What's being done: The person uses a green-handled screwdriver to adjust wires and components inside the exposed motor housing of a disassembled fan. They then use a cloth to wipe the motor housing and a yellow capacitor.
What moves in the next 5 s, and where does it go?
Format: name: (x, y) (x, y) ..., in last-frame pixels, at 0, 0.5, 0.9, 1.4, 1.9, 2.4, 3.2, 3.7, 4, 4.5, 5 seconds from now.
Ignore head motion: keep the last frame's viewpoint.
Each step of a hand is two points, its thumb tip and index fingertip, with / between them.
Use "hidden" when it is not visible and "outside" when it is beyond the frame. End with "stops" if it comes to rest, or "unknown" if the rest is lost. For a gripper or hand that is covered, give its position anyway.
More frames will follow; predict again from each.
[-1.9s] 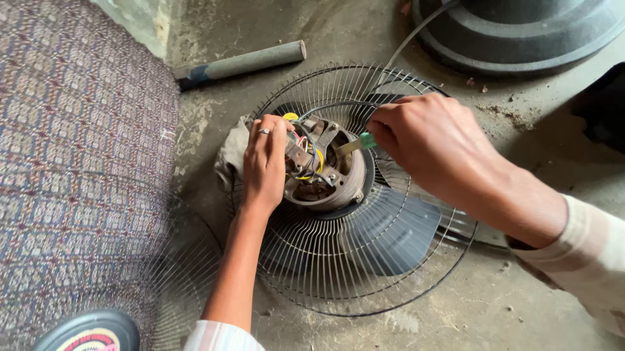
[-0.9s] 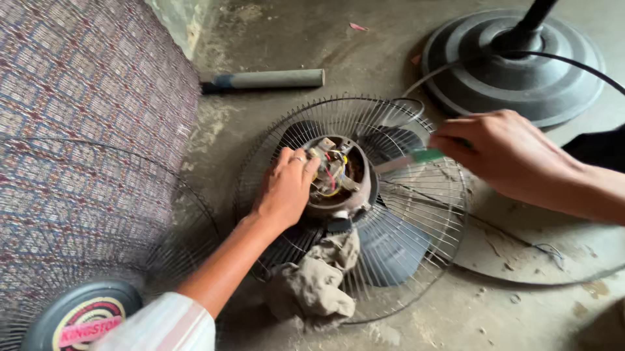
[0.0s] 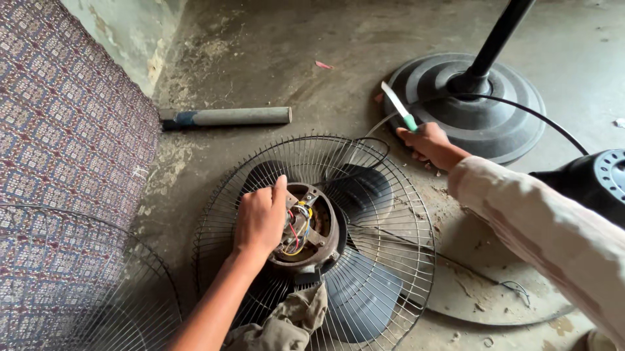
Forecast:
green-handled knife: (405, 116) (444, 31) outside (502, 45) (472, 88) (450, 121) (423, 148) (382, 220) (368, 211) (360, 206) (355, 211)
fan motor with rear grille and blades: (301, 229) (297, 235) (295, 225) (300, 222) (296, 219) (308, 219) (305, 225) (304, 225) (305, 221) (311, 213) (307, 215)
grey power cord: (379, 142) (403, 72) (415, 94) (402, 77) (348, 114) (403, 148) (404, 129) (394, 147) stops
left hand: (281, 179)/(282, 215) (285, 187)/(282, 208) (284, 180)/(284, 197) (283, 171)/(278, 197) (279, 165)/(291, 178) (267, 156)/(284, 186) (329, 169)/(327, 172) (308, 174)/(313, 168) (322, 178)/(305, 153) (316, 175)/(301, 151) (312, 169)/(302, 155)
right hand: (399, 132)/(411, 146) (417, 56)/(418, 57) (505, 10)/(517, 2) outside (506, 3)/(505, 23) (447, 137)/(444, 146) (423, 163)/(419, 174) (389, 232)/(383, 219) (367, 223)/(361, 201) (364, 218)/(354, 197) (359, 221)/(350, 201)

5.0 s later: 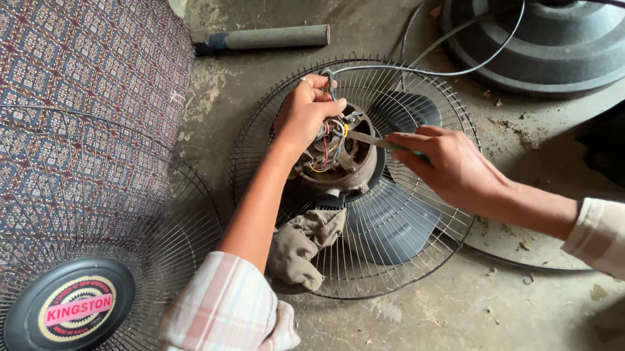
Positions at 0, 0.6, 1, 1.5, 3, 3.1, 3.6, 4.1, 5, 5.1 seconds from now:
green-handled knife: (390, 145) (389, 138) (389, 143) (385, 141) (404, 162) (406, 168) (518, 175) (411, 152) (386, 153) (383, 166)
right hand: (393, 156)/(385, 134) (395, 146)/(383, 138) (408, 150)/(393, 136) (401, 151)/(387, 138) (410, 155)/(401, 174) (416, 164)/(402, 175) (523, 168)/(530, 184) (420, 159)/(420, 167) (391, 157)/(388, 174) (392, 168)/(389, 183)

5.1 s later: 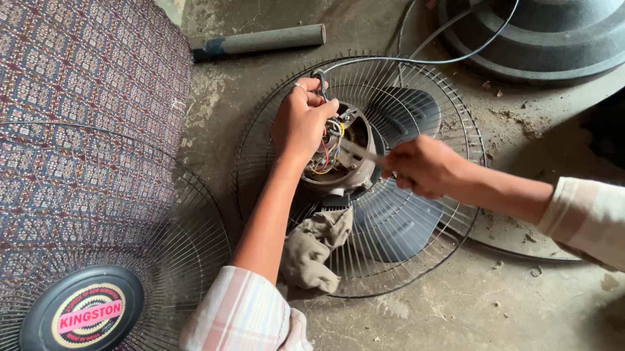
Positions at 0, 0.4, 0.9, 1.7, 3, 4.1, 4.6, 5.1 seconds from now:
green-handled knife: (379, 160) (369, 163) (375, 141) (358, 136) (379, 108) (459, 185) (425, 230) (391, 242)
fan motor with rear grille and blades: (336, 150) (331, 146) (331, 146) (334, 148) (332, 151) (316, 157) stops
grey-beige cloth rag: (314, 248) (314, 248) (314, 248) (314, 248) (314, 248) (314, 248) (332, 252) (341, 259)
grey power cord: (439, 62) (435, 53) (433, 54) (438, 60) (365, 66) (437, 58) stops
left hand: (334, 104)/(320, 88) (324, 89)/(305, 78) (322, 86)/(304, 79) (327, 88)/(309, 81) (333, 92)/(317, 80) (346, 107)/(341, 110) (325, 254)/(315, 237) (339, 239)/(326, 231)
right hand: (388, 161)/(386, 177) (376, 164)/(380, 182) (379, 140)/(384, 156) (363, 136)/(373, 155) (385, 107)/(397, 118) (463, 183)/(460, 191) (434, 229)/(431, 235) (404, 244)/(394, 248)

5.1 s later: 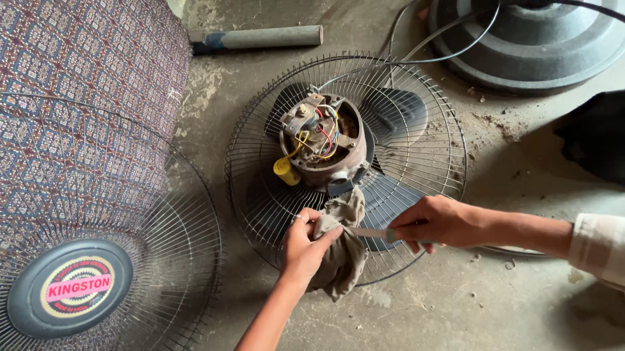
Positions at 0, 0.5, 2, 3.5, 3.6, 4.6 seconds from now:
green-handled knife: (388, 234) (413, 156) (428, 146) hidden hidden (458, 217)
grey-beige cloth rag: (339, 249) (329, 250) (417, 206) (403, 212) stops
left hand: (338, 231)/(325, 223) (306, 194)/(294, 196) (390, 165)/(390, 160) (373, 187)/(368, 178) (374, 190)/(370, 182) (381, 201)/(370, 187)
right hand: (400, 236)/(390, 240) (418, 159)/(418, 165) (428, 172)/(415, 164) (426, 201)/(415, 179) (417, 202)/(415, 182) (395, 190)/(386, 190)

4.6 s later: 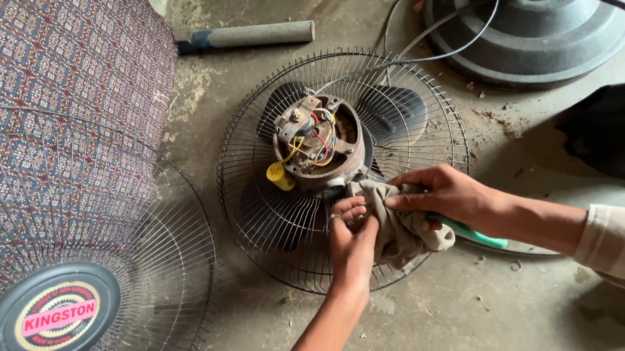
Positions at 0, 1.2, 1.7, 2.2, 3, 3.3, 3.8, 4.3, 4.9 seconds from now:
green-handled knife: (459, 229) (457, 111) (446, 111) (445, 147) (375, 101) (375, 99) (373, 108) (401, 106) (376, 116)
grey-beige cloth rag: (398, 224) (391, 169) (391, 177) (388, 162) (386, 157) (388, 159) (390, 164) (390, 154) (384, 175)
left hand: (376, 212)/(364, 196) (311, 94)/(317, 92) (310, 94)/(321, 94) (308, 92)/(318, 95) (305, 96)/(319, 94) (306, 93)/(321, 91) (306, 94)/(321, 96) stops
right hand: (391, 202)/(381, 201) (361, 126)/(353, 118) (359, 136)/(349, 140) (382, 141)/(367, 122) (366, 119)/(352, 114) (366, 120)/(352, 114) (365, 133)/(346, 126) (376, 107)/(358, 99) (369, 134)/(354, 131)

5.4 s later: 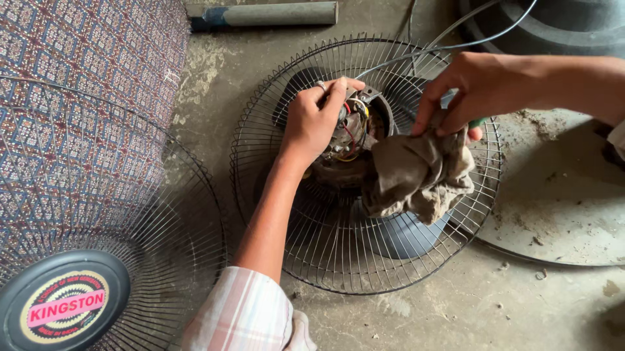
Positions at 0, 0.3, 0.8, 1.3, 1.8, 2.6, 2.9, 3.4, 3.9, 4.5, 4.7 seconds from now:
green-handled knife: (476, 122) (432, 100) (425, 119) (419, 136) hidden hidden hidden hidden hidden (569, 207) (570, 211)
grey-beige cloth rag: (420, 175) (414, 171) (410, 177) (414, 176) (404, 171) (409, 169) (407, 177) (418, 170) (407, 152) (457, 205) (445, 219)
left hand: (342, 82)/(359, 87) (341, 83)/(358, 89) (342, 81)/(359, 87) (340, 83)/(356, 90) (332, 80)/(345, 87) (328, 84)/(340, 87) (327, 83)/(340, 86) (332, 86)/(346, 88) (336, 86)/(351, 90) (343, 91)/(358, 95) (341, 87)/(344, 81)
right hand: (433, 132)/(413, 128) (412, 129)/(398, 121) (397, 126)/(379, 117) (390, 128)/(377, 120) (394, 128)/(376, 114) (377, 141)/(368, 129) (373, 148)/(369, 136) (388, 131)/(374, 120) (394, 102)/(385, 96) (504, 206)/(489, 193) (504, 212)/(484, 201)

